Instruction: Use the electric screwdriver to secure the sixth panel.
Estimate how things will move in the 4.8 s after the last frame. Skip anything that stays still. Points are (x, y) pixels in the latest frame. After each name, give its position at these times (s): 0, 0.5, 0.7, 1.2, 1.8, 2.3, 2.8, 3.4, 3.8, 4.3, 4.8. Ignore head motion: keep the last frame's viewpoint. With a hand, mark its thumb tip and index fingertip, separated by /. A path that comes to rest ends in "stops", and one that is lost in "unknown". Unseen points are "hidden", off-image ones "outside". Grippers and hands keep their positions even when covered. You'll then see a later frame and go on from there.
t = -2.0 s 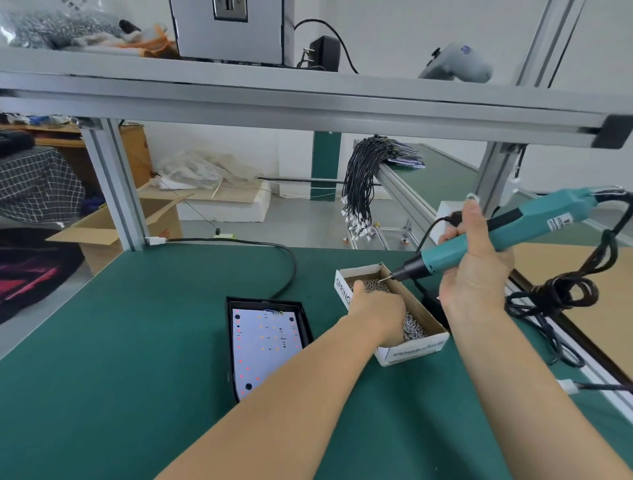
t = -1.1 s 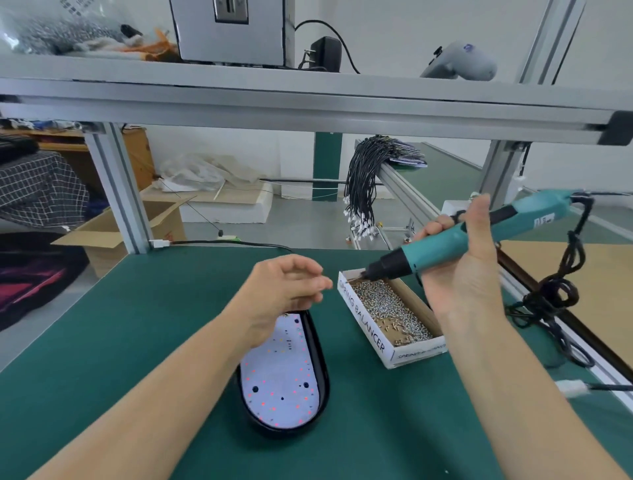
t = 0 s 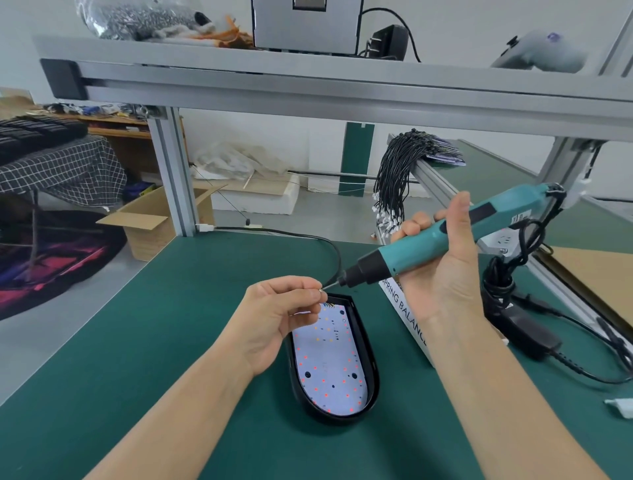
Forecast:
teal electric screwdriver: (448, 236) (445, 238) (446, 241) (431, 252) (393, 256) (377, 248) (364, 240) (552, 223) (591, 237) (612, 244) (579, 246)
small silver screw: (323, 289) (324, 292) (324, 291) (318, 300) (298, 314) (293, 315) (290, 318) hidden hidden hidden hidden
left hand: (319, 301)/(323, 292) (320, 299)/(324, 294) (321, 296)/(324, 292) (284, 284)/(262, 274) (307, 341)/(298, 337) (310, 339)/(302, 333) (311, 339)/(298, 336) (307, 294)/(282, 254) (446, 323)/(447, 332) (440, 318)/(450, 325) (409, 283)/(411, 280)
right hand: (463, 193)/(442, 213) (466, 195)/(435, 215) (465, 201)/(436, 219) (440, 215)/(422, 233) (388, 225)/(381, 239) (362, 217)/(366, 237) (327, 250)/(342, 238) (522, 190)/(537, 203) (547, 202)/(566, 216) (570, 212)/(580, 227) (566, 205)/(562, 220)

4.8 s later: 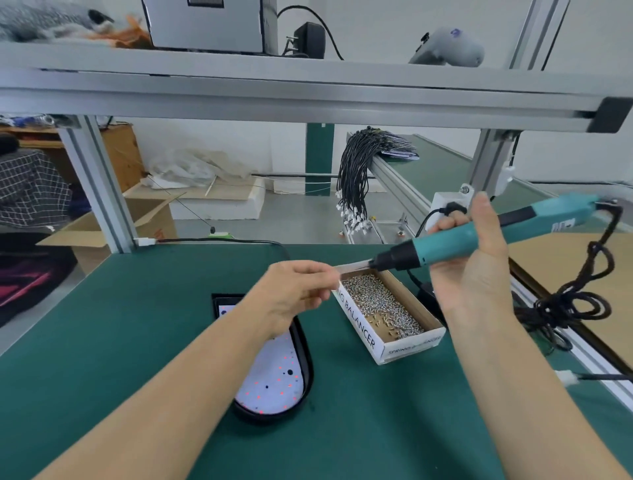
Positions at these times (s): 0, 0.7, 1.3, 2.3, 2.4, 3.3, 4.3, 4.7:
teal electric screwdriver: (485, 234) (386, 229) (379, 230) (379, 250) stops
left hand: (342, 283)/(341, 280) (258, 286)/(265, 291) (260, 285)/(268, 293) (265, 287)/(270, 294) (262, 283)/(269, 291) (262, 296)/(268, 291) (260, 297)/(266, 285) (258, 300)/(267, 286)
right hand: (471, 194)/(468, 209) (375, 187)/(374, 208) (367, 191)/(369, 212) (391, 210)/(373, 228) (386, 208)/(372, 228) (380, 210)/(366, 226) stops

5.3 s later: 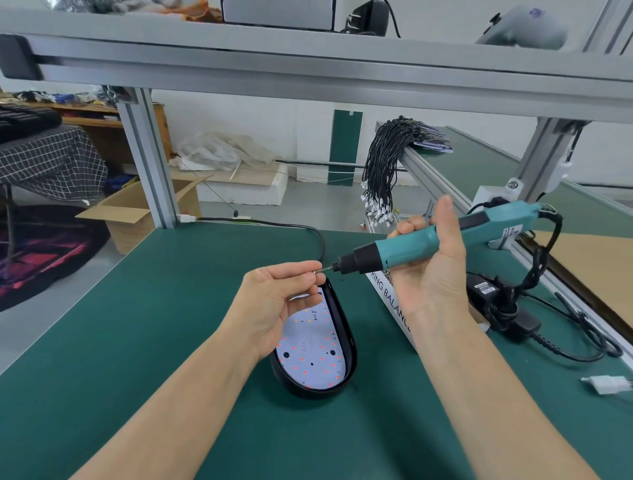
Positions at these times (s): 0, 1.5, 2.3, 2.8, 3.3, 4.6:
teal electric screwdriver: (440, 238) (439, 240) (453, 235) (461, 227) (457, 230) (439, 246)
left hand: (312, 282)/(322, 270) (303, 281)/(310, 266) (315, 292)/(313, 283) (312, 283)/(327, 277) (314, 282)/(321, 273) (304, 275)/(312, 263)
right hand: (439, 195)/(429, 211) (473, 205)/(433, 217) (406, 233)/(445, 215) (410, 225)/(447, 208) (399, 227)/(445, 213) (392, 229)/(429, 218)

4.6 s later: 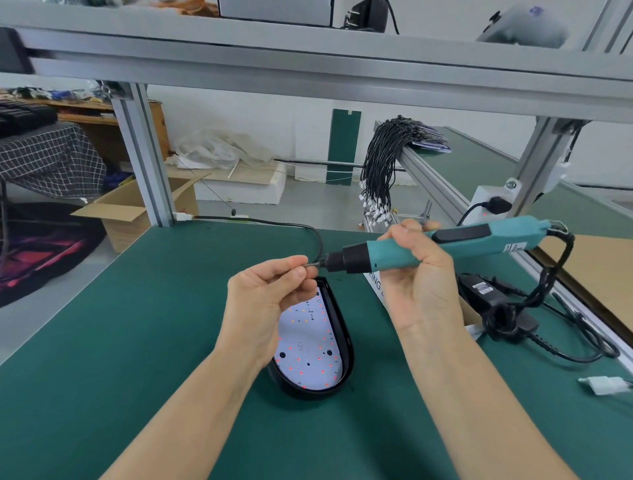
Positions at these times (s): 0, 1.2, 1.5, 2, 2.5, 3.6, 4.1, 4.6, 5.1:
teal electric screwdriver: (437, 245) (447, 234) (456, 230) (562, 246) (568, 247) (432, 234) (429, 232) (431, 227) (445, 253)
small silver screw: (307, 265) (298, 262) (304, 263) (400, 349) stops
small silver screw: hidden hidden hidden hidden hidden (282, 278) (283, 284) (292, 285) (304, 286)
left hand: (300, 274)/(309, 262) (298, 261)/(303, 258) (305, 264)/(308, 263) (402, 265)/(410, 268) (418, 295)/(413, 301) (279, 287)/(286, 276) (283, 293)/(290, 283) (285, 296)/(294, 285) (310, 298)/(310, 283)
right hand: (390, 229)/(427, 218) (402, 223)/(442, 209) (409, 220)/(451, 206) (506, 226)/(558, 222) (507, 230)/(557, 228) (379, 227)/(422, 208) (380, 226)/(421, 207) (376, 229)/(419, 207) (395, 245)/(434, 231)

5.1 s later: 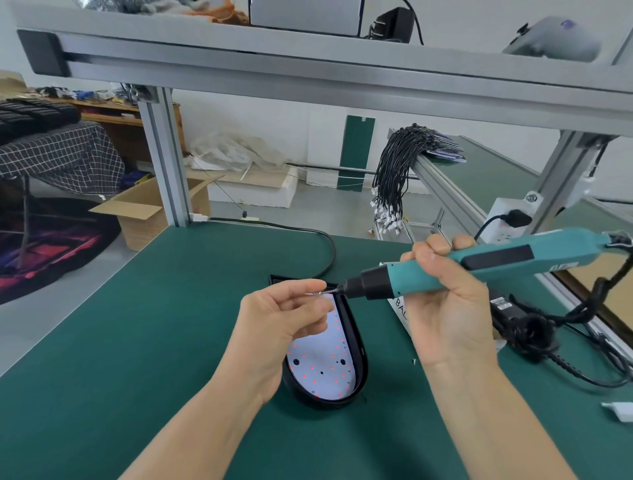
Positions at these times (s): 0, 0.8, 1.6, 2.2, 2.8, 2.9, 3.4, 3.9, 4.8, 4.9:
teal electric screwdriver: (470, 267) (473, 275) (470, 263) (467, 266) (466, 276) (467, 274) (464, 304) (438, 311) (403, 280) (404, 279)
small silver screw: (321, 293) (334, 297) (317, 292) (321, 291) (322, 290) (322, 291) (334, 351) (328, 371) stops
left hand: (328, 306)/(329, 291) (330, 301)/(341, 294) (315, 301)/(324, 293) (313, 296)/(323, 292) (326, 303)/(326, 287) (329, 305)/(328, 287) (321, 342)/(273, 317) (307, 361)/(296, 341) (310, 358)/(299, 335) (311, 358)/(299, 335)
right hand: (418, 256)/(459, 244) (428, 261)/(467, 246) (424, 251)/(464, 237) (416, 253)/(460, 240) (421, 257)/(462, 248) (421, 255)/(462, 246) (417, 299)/(455, 286) (393, 315)/(427, 295) (371, 294)/(384, 273) (377, 303)/(381, 272)

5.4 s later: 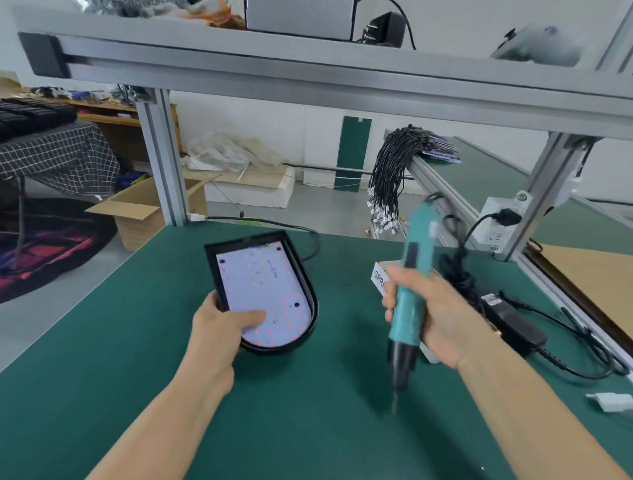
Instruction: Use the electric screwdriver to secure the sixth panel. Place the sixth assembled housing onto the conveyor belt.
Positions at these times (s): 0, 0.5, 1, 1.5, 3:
teal electric screwdriver: (411, 292) (370, 332) (447, 357) stops
black lamp housing with LED panel and cord: (263, 290) (300, 257) (403, 295) (614, 384) outside
small silver screw: (275, 321) (295, 294) (399, 338) (614, 436) hidden
left hand: (265, 317)/(252, 291) (288, 288)/(288, 245) (327, 229)/(395, 273) (349, 210)/(351, 203) outside
right hand: (382, 275)/(380, 276) (344, 304)/(367, 316) (433, 270)/(418, 257) outside/(614, 361) outside

